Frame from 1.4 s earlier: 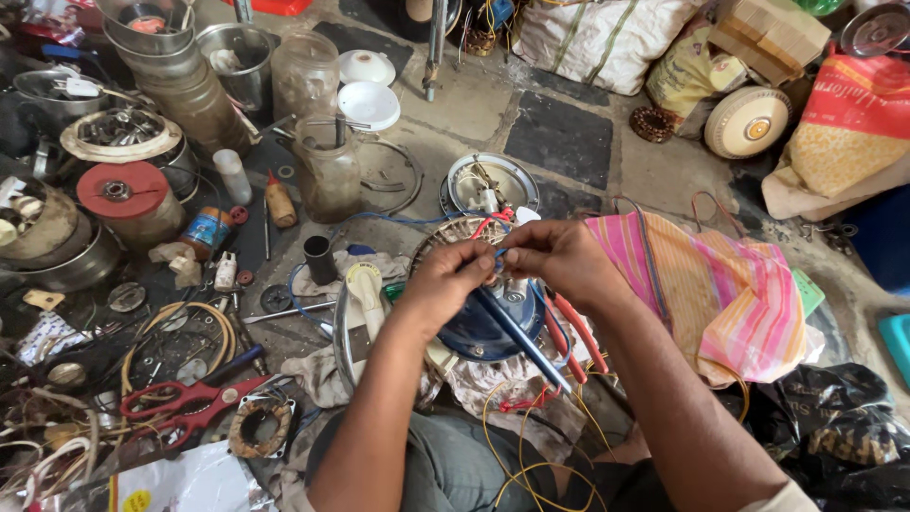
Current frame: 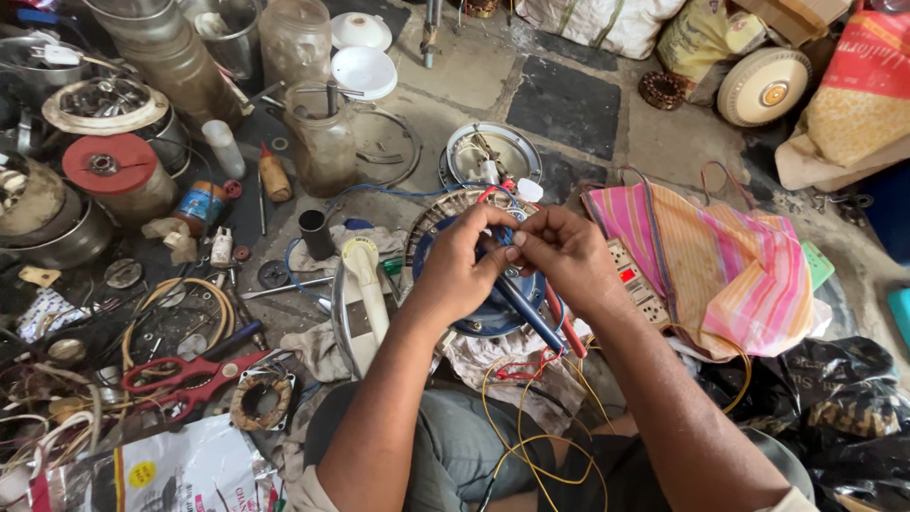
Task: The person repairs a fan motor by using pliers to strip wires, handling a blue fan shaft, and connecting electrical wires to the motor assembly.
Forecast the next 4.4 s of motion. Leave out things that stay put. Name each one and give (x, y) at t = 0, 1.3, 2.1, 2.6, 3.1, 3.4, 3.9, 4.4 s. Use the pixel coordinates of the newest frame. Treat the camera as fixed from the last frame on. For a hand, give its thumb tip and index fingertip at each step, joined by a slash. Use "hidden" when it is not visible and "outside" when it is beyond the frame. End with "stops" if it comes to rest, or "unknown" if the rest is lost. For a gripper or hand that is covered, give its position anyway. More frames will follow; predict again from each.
blue metal fan rod: (523, 306) (580, 350) (581, 363) (548, 361) (553, 380) (547, 396) (541, 367) (566, 370)
blue electrical wire: (506, 239) (576, 288) (582, 330) (550, 340) (560, 370) (569, 363) (556, 343) (577, 337)
left hand: (519, 250)/(513, 223) (573, 320)/(565, 313) (578, 358)/(576, 352) (556, 339)/(531, 322) (564, 373)/(565, 362) (550, 354)/(558, 351) (544, 346)/(534, 333) (573, 370)/(571, 361)
right hand: (521, 239)/(519, 236) (584, 294)/(592, 291) (588, 324)/(597, 321) (577, 342)/(585, 339) (590, 377)/(596, 368) (594, 368)/(602, 361) (585, 347)/(567, 350) (599, 329)/(592, 345)

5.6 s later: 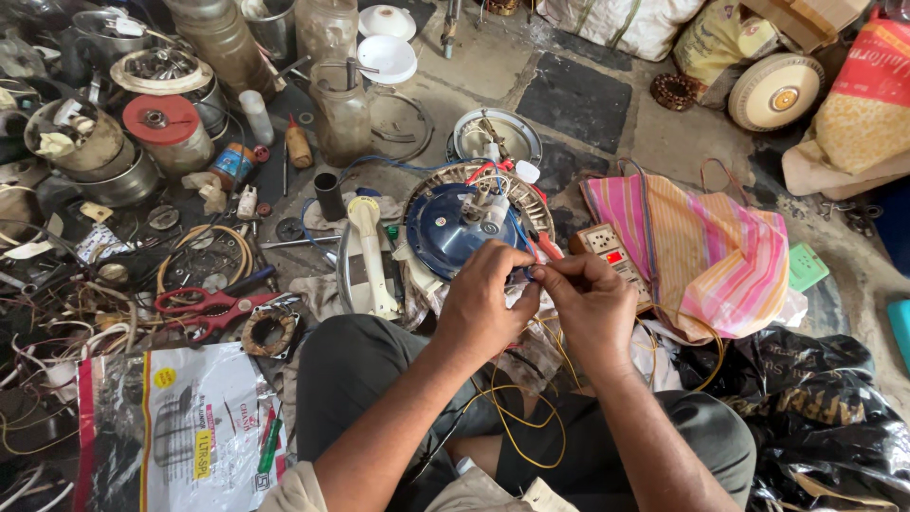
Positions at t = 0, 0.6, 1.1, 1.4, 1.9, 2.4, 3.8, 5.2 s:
blue metal fan rod: (515, 279) (516, 276) (501, 282) (502, 279) (509, 289) (515, 301) (516, 270) (468, 298)
blue electrical wire: (535, 267) (527, 272) (527, 274) (529, 262) (528, 284) (539, 271) (547, 266) (500, 289)
left hand: (536, 285)/(525, 262) (526, 282)/(537, 248) (531, 283)/(531, 270) (531, 274)/(528, 271) (538, 306)/(532, 272) (554, 302)/(539, 289) (527, 274)/(518, 258) (487, 276)/(461, 240)
right hand: (541, 269)/(547, 269) (542, 282)/(550, 282) (536, 280)/(548, 278) (541, 279)/(550, 280) (549, 279)/(552, 280) (553, 270)/(546, 287) (570, 253)/(558, 267) (500, 300)/(496, 287)

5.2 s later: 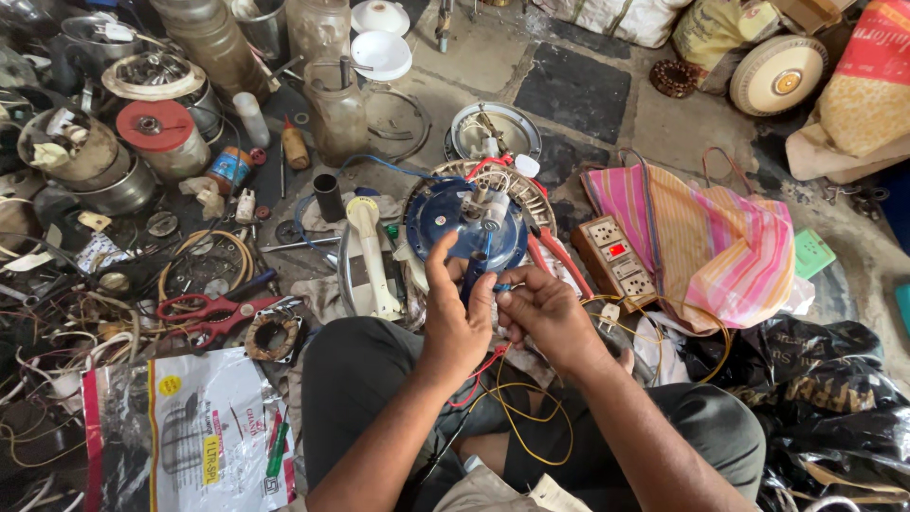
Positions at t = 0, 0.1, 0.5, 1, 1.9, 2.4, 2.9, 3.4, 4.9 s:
blue metal fan rod: (468, 296) (464, 324) (460, 336) (462, 316) (445, 341) (446, 340) (444, 335) (442, 350) (463, 358)
blue electrical wire: (500, 286) (495, 283) (494, 278) (492, 279) (473, 293) (469, 289) (469, 289) (463, 299) (491, 298)
left hand: (486, 273)/(460, 238) (484, 272)/(458, 233) (487, 276)/(483, 257) (474, 274)/(456, 243) (459, 297)/(455, 285) (458, 296)/(455, 283) (465, 305)/(452, 282) (465, 305)/(447, 295) (471, 297)/(465, 290)
right hand: (501, 297)/(496, 284) (498, 295)/(496, 280) (500, 289)/(504, 270) (506, 288)/(502, 274) (485, 294)/(481, 285) (472, 299)/(472, 278) (476, 302)/(480, 291) (475, 312)/(475, 300) (482, 309)/(485, 335)

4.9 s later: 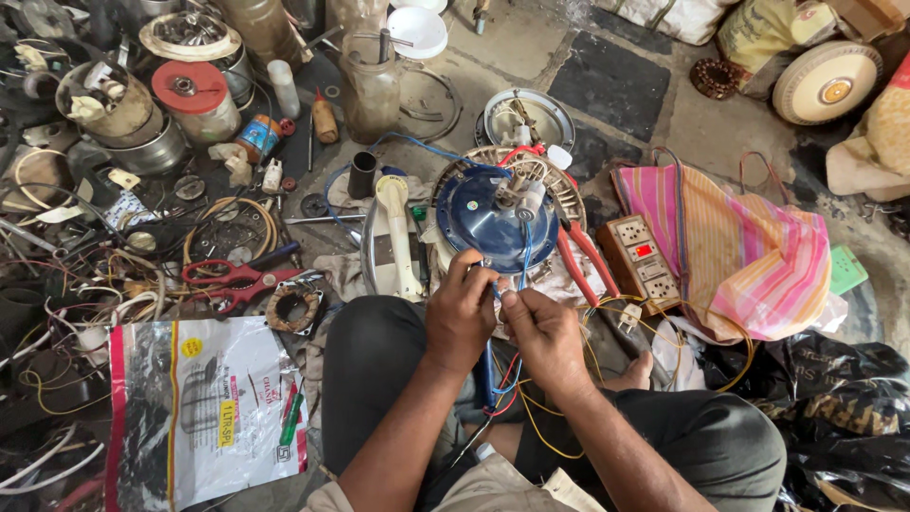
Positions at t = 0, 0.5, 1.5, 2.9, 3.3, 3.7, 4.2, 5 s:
blue metal fan rod: (485, 341) (482, 338) (466, 260) (535, 282) (539, 292) (519, 303) (518, 307) (609, 132)
blue electrical wire: (518, 284) (517, 278) (449, 173) (557, 235) (551, 238) (571, 248) (568, 251) (592, 73)
left hand: (498, 282)/(492, 274) (497, 285)/(501, 257) (452, 198)/(470, 201) (552, 242)/(543, 215) (521, 218)/(512, 217) (537, 239)/(530, 229) (531, 241)/(522, 232) (492, 187)/(496, 171)
right hand: (508, 294)/(508, 321) (503, 284)/(498, 314) (513, 332)/(513, 324) (572, 222)/(556, 224) (557, 239)/(552, 243) (601, 227)/(600, 247) (604, 224)/(603, 245) (596, 127)/(601, 120)

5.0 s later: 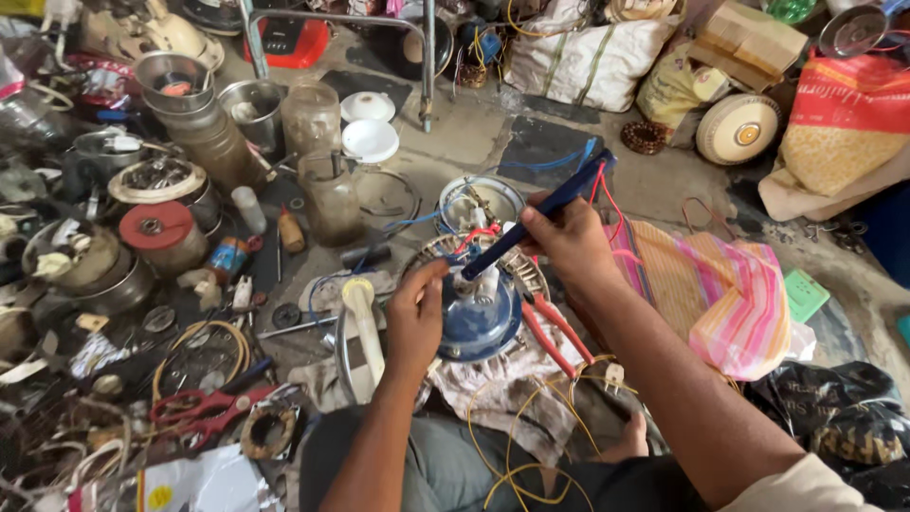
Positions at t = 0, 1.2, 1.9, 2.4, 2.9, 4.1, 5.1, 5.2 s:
blue metal fan rod: (539, 213) (498, 187) (491, 195) (493, 199) (492, 192) stops
blue electrical wire: (512, 165) (416, 149) (387, 120) (390, 127) (403, 120) (300, 176) (413, 108) (414, 107)
left hand: (439, 279)/(442, 262) (456, 291)/(448, 269) (454, 291)/(446, 267) (456, 292)/(449, 267) (449, 291)/(437, 265) (417, 287)/(422, 257) (449, 271)/(455, 257) (452, 269)/(456, 255)
right hand: (524, 211)/(530, 202) (469, 201)/(490, 185) (483, 213)/(473, 178) (483, 220)/(477, 187) (573, 328)/(572, 317) (537, 356)/(538, 342) (524, 355)/(513, 333) (527, 358)/(516, 338)

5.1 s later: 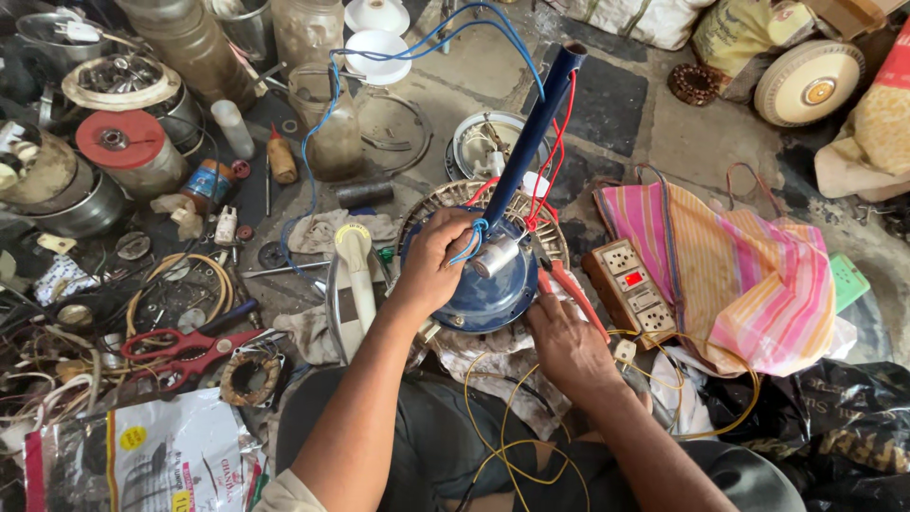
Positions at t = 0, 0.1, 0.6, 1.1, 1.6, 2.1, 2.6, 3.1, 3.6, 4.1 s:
blue metal fan rod: (530, 139) (531, 137) (526, 139) (526, 140) (534, 135) (550, 137) (520, 135) (525, 139) stops
blue electrical wire: (448, 24) (449, 23) (433, 22) (431, 28) (438, 23) (440, 21) (407, 37) (406, 47) (413, 40) (399, 86)
left hand: (471, 233)/(480, 217) (474, 231)/(481, 215) (480, 229)/(482, 214) (464, 253)/(471, 247) (478, 228)/(482, 211) (485, 224)/(483, 208) (484, 231)/(483, 210) (480, 237)/(477, 212) (471, 230)/(475, 218) (479, 237)/(468, 235)
right hand: (541, 330)/(532, 305) (544, 334)/(535, 311) (526, 256)/(531, 248) (486, 272)/(495, 263) (499, 240)/(506, 239) (505, 236)/(510, 230) (498, 229)/(506, 219) (503, 228)/(513, 207) (503, 238)/(518, 201) (542, 262)/(547, 240)

